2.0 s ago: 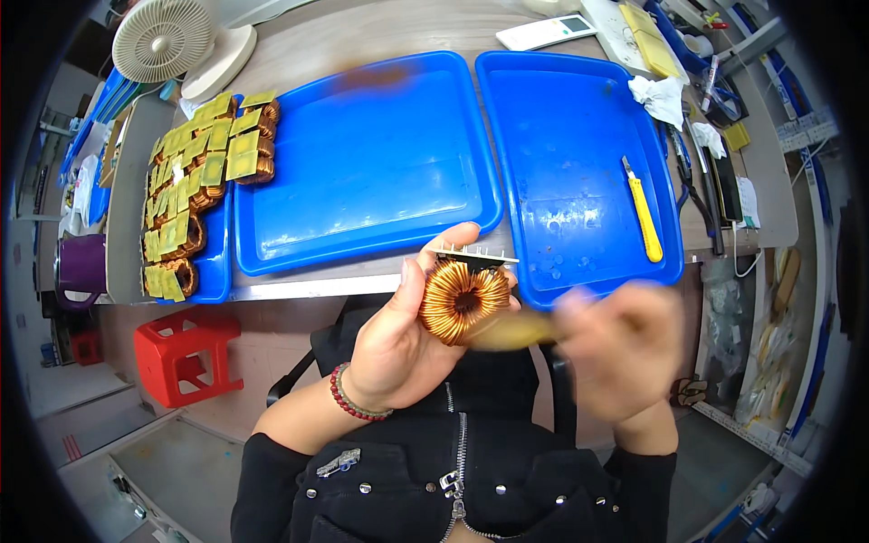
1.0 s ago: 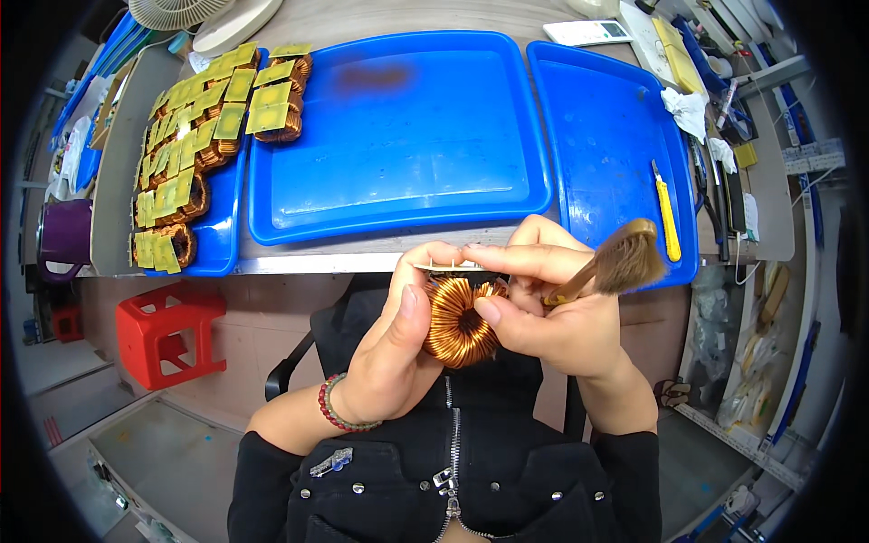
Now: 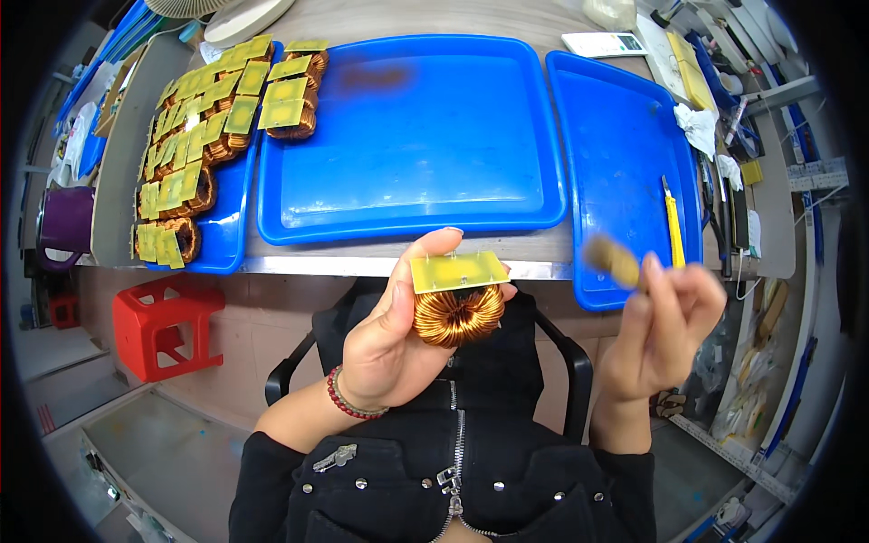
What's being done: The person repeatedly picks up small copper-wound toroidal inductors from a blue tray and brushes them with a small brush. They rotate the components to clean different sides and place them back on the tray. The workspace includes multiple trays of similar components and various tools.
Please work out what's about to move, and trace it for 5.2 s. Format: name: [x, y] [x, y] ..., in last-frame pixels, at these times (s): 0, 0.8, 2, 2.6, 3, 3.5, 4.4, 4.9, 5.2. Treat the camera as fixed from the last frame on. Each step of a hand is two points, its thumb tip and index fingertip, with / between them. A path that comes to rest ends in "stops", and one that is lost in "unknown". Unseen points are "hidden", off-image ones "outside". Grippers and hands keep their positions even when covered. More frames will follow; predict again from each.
yellow-handled brush: [633, 276] [495, 308] [496, 291] [470, 294] [560, 194] [567, 207] [549, 218] [485, 228] [436, 229]
copper toroidal inductor with yellow board: [459, 301] [422, 282] [410, 260] [418, 268] [422, 276] [425, 278] [414, 271] [424, 258] [408, 278]
left hand: [392, 281]/[453, 222] [377, 254]/[419, 202] [336, 260]/[384, 175] [341, 242]/[395, 184] [349, 247]/[407, 193] [346, 252]/[408, 195] [367, 235]/[408, 213] [448, 347]/[409, 222] [421, 294]/[376, 252]
right hand: [612, 285]/[633, 259] [506, 308]/[495, 286] [509, 304]/[510, 279] [504, 318]/[497, 298] [574, 214]/[581, 187] [580, 233]/[588, 204] [517, 268]/[536, 211] [406, 322]/[425, 213] [437, 307]/[397, 249]

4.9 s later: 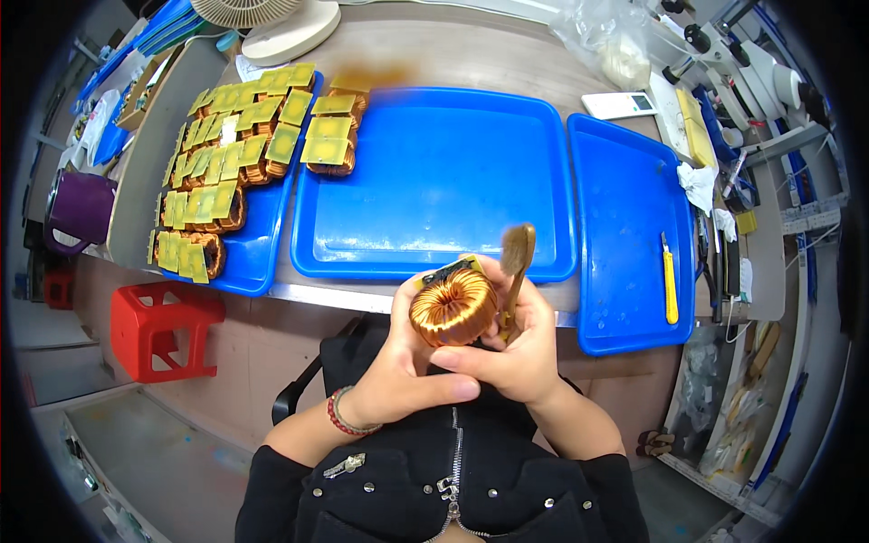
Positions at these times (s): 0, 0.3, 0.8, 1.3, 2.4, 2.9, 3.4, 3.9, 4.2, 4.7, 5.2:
yellow-handled brush: [513, 282] [470, 280] [475, 295] [364, 233] [370, 172] [414, 351] [453, 387] [447, 383] [457, 380] [402, 400] [445, 313]
copper toroidal inductor with yellow board: [454, 303] [439, 319] [415, 313] [347, 199] [315, 246] stops
copper toroidal inductor with yellow board: [281, 148] [281, 148] [281, 148] [281, 148] [221, 238] [311, 366] [365, 377] [372, 375] [376, 371] [337, 357] [335, 368]
left hand: [475, 382]/[442, 270] [451, 335]/[417, 296] [401, 333]/[392, 300] [328, 212]/[331, 167] [238, 267]/[174, 222] [323, 384]/[256, 322] [362, 395]/[327, 332] [326, 393]/[360, 303] [329, 377]/[336, 307] [293, 336]/[336, 297] [290, 351]/[330, 312]
right hand: [441, 359]/[460, 264] [469, 348]/[430, 293] [474, 313]/[478, 282] [356, 230]/[336, 185] [363, 219]/[371, 174] [388, 383]/[392, 311] [386, 405]/[379, 334] [392, 406]/[401, 302] [394, 401]/[389, 320] [405, 391]/[416, 397] [460, 315]/[464, 322]

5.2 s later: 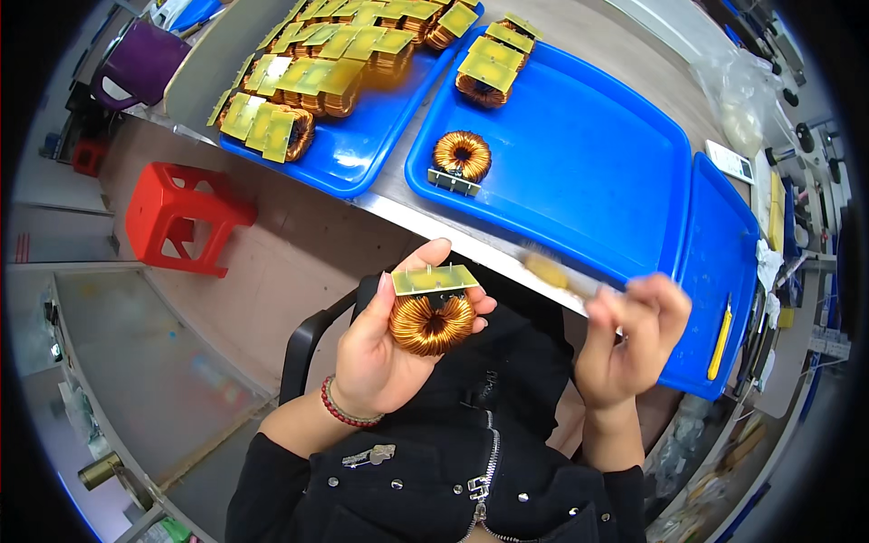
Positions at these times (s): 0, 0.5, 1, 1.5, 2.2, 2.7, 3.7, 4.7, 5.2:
yellow-handled brush: [577, 289] [512, 327] [540, 295] [495, 347] [477, 358] [499, 359] [569, 282] [487, 242] [471, 327]
copper toroidal inductor with yellow board: [433, 311] [440, 304] [433, 300] [427, 314] [441, 297] [443, 295] [428, 290] [433, 277] [407, 276]
left hand: [377, 273]/[445, 243] [378, 264]/[449, 229] [383, 260]/[431, 221] [399, 299]/[440, 251] [376, 254]/[453, 219] [377, 256]/[451, 215] [348, 251]/[436, 209] [471, 324]/[408, 243] [422, 298]/[379, 265]
right hand: [589, 296]/[598, 305] [516, 335]/[528, 338] [549, 304]/[560, 302] [487, 355]/[508, 337] [478, 372]/[493, 361] [507, 373]/[512, 365] [562, 293]/[578, 282] [442, 301]/[428, 242] [461, 316]/[465, 246]

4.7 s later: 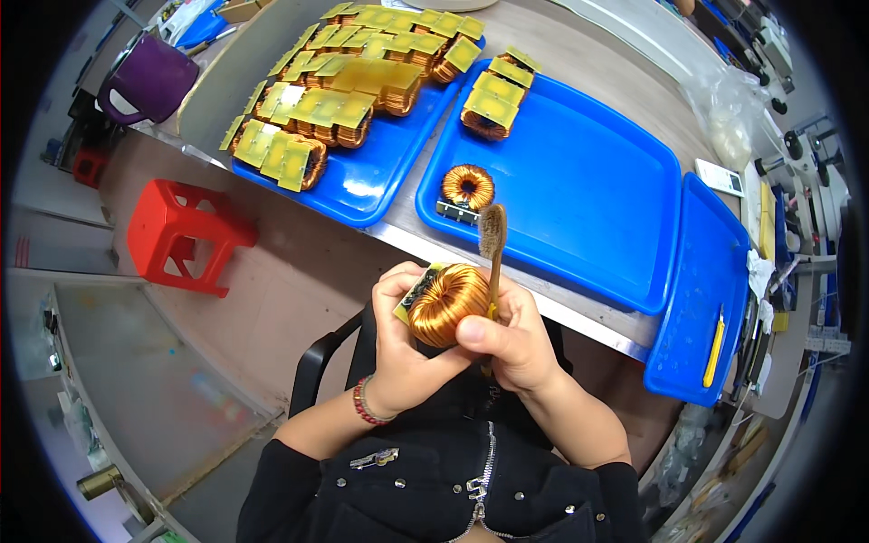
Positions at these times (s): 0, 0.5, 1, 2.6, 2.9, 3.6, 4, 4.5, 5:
yellow-handled brush: [494, 271] [482, 347] [482, 224] [512, 197] [558, 217] [550, 312] [575, 401] [549, 392] [582, 376]
copper toroidal inductor with yellow board: [466, 193] [466, 193] [470, 190] [477, 135] stops
copper toroidal inductor with yellow board: [444, 303] [420, 302] [428, 257] [468, 162] stops
copper toroidal inductor with yellow board: [301, 164] [301, 164] [301, 164] [305, 171] [320, 174] [466, 352] [516, 368] [509, 346] [511, 348]
left hand: [478, 345]/[420, 272] [433, 322]/[396, 293] [414, 279]/[420, 239] [332, 179]/[285, 182] [331, 183]/[298, 184] [477, 374]/[454, 336] [505, 372]/[492, 337] [497, 377]/[505, 272] [465, 354]/[482, 278]
right hand: [456, 325]/[440, 271] [472, 338]/[475, 276] [480, 226]/[481, 200] [499, 205]/[529, 204] [531, 245]/[560, 219] [553, 317]/[569, 320] [481, 415]/[540, 319] [504, 371]/[566, 302] [499, 381]/[543, 306]

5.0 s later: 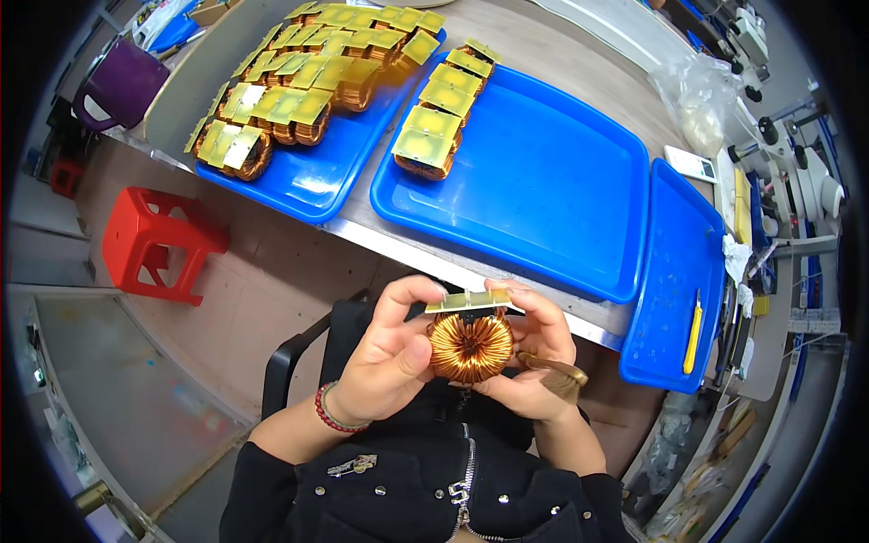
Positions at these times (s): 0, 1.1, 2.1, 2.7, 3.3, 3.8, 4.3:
yellow-handled brush: [550, 367] [518, 289] [438, 452] [429, 429] [434, 423] [453, 411] [457, 407]
copper toroidal inductor with yellow board: [471, 339] [384, 324] [390, 333] [388, 338] [381, 332] [372, 320] [366, 324]
left hand: [420, 347]/[437, 268] [340, 299]/[388, 269] [346, 295]/[406, 281] [371, 322]/[403, 284] [347, 304]/[397, 280] [338, 283]/[382, 268] [321, 284]/[385, 266]
right hand: [464, 375]/[503, 295] [527, 298]/[538, 301] [448, 426]/[459, 422] [412, 427]/[429, 428] [415, 421]/[435, 428] [442, 414]/[460, 416] [466, 394]/[481, 393]

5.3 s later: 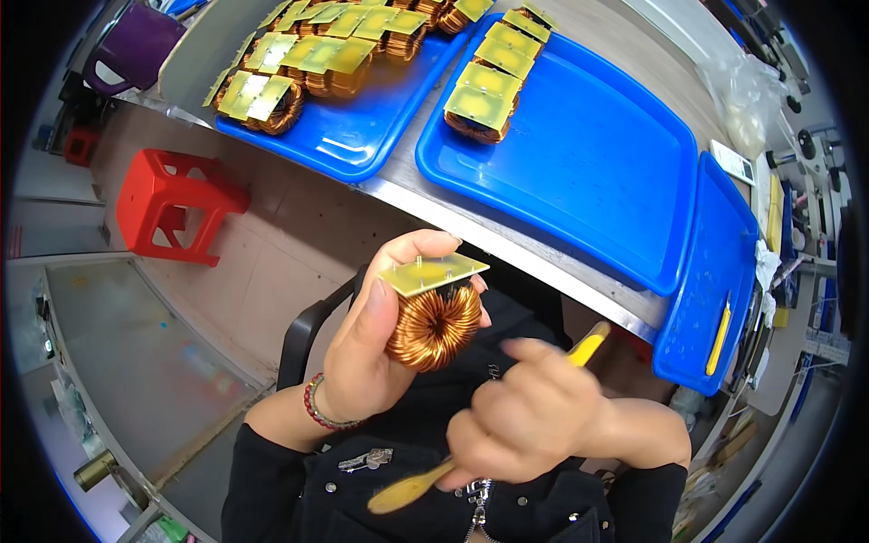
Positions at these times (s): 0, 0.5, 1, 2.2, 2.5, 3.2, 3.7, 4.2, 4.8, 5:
yellow-handled brush: [468, 448] [508, 343] [546, 265] [494, 359] [562, 306] [551, 303] [596, 299] [521, 356] [559, 293] [547, 325]
copper toroidal inductor with yellow board: [434, 315] [442, 320] [462, 333] [458, 306] [455, 309] [473, 311] [474, 314] [488, 292] [481, 308] [484, 308]
left hand: [367, 278]/[449, 240] [386, 256]/[460, 235] [399, 283]/[484, 261] [403, 263]/[469, 233] [390, 259]/[461, 234] [435, 281]/[484, 221] [449, 311]/[472, 247] [448, 261]/[509, 235] [427, 273]/[495, 234] [435, 270]/[498, 229]
right hand: [443, 448]/[484, 413] [515, 338]/[517, 317] [479, 353]/[496, 254] [501, 352]/[499, 346] [567, 306]/[577, 293] [551, 306]/[563, 293] [602, 316]/[615, 302] [547, 340]/[550, 341] [573, 296]/[585, 288] [554, 336]/[564, 329]

